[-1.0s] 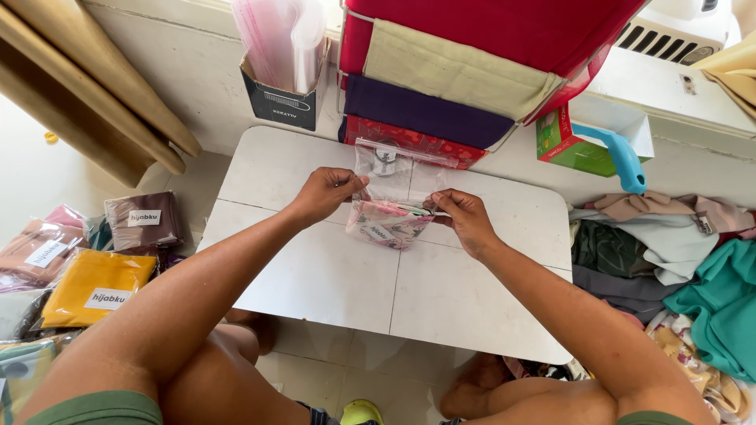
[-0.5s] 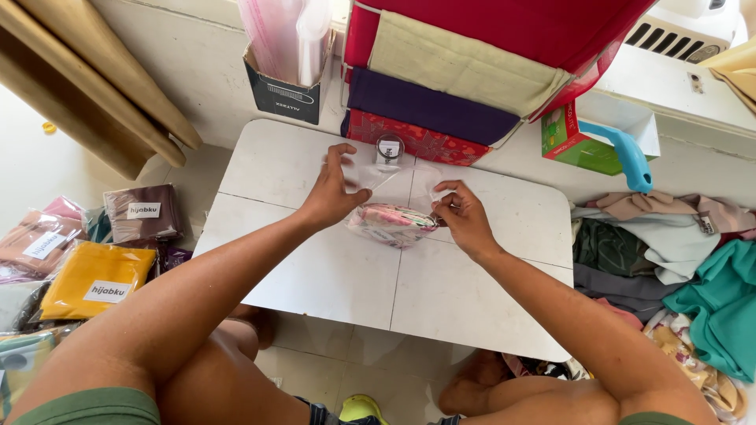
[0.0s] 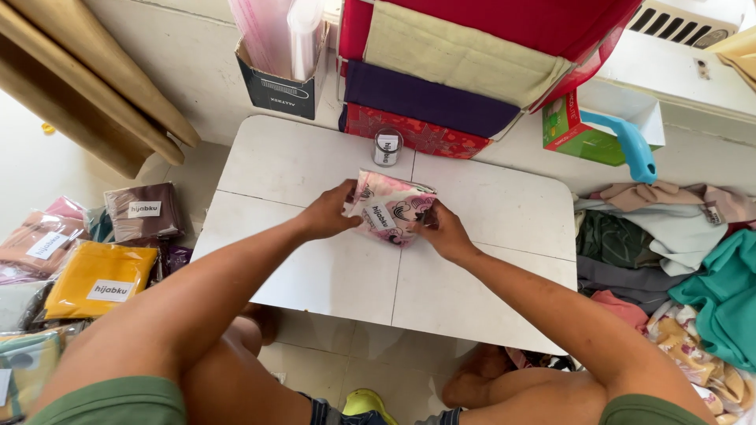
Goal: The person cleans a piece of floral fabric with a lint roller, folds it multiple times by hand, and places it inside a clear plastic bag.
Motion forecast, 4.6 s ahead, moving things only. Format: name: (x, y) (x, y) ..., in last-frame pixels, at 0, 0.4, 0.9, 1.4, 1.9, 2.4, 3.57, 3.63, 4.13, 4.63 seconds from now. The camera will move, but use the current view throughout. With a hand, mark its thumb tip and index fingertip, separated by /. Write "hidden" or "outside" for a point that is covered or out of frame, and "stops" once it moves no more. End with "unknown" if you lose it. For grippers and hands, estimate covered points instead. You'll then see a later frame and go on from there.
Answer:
pink floral fabric in clear plastic bag: (391, 209) (396, 225) (396, 225) (392, 223) (392, 223) (391, 224) (421, 174) (427, 163) (252, 174) outside
left hand: (360, 222)/(359, 189) (372, 220)/(358, 197) (402, 261)/(395, 209) (403, 258)/(393, 206) (401, 258)/(393, 207) (400, 258)/(392, 208) (401, 162)/(387, 134) (406, 146)/(396, 126) (222, 190)/(176, 157) outside
right hand: (410, 230)/(417, 210) (421, 222)/(430, 207) (383, 231)/(399, 194) (382, 231)/(398, 195) (382, 232)/(398, 196) (382, 233)/(397, 197) (448, 173)/(478, 138) (457, 160)/(484, 126) (416, 137)/(424, 87) (426, 121)/(415, 113)

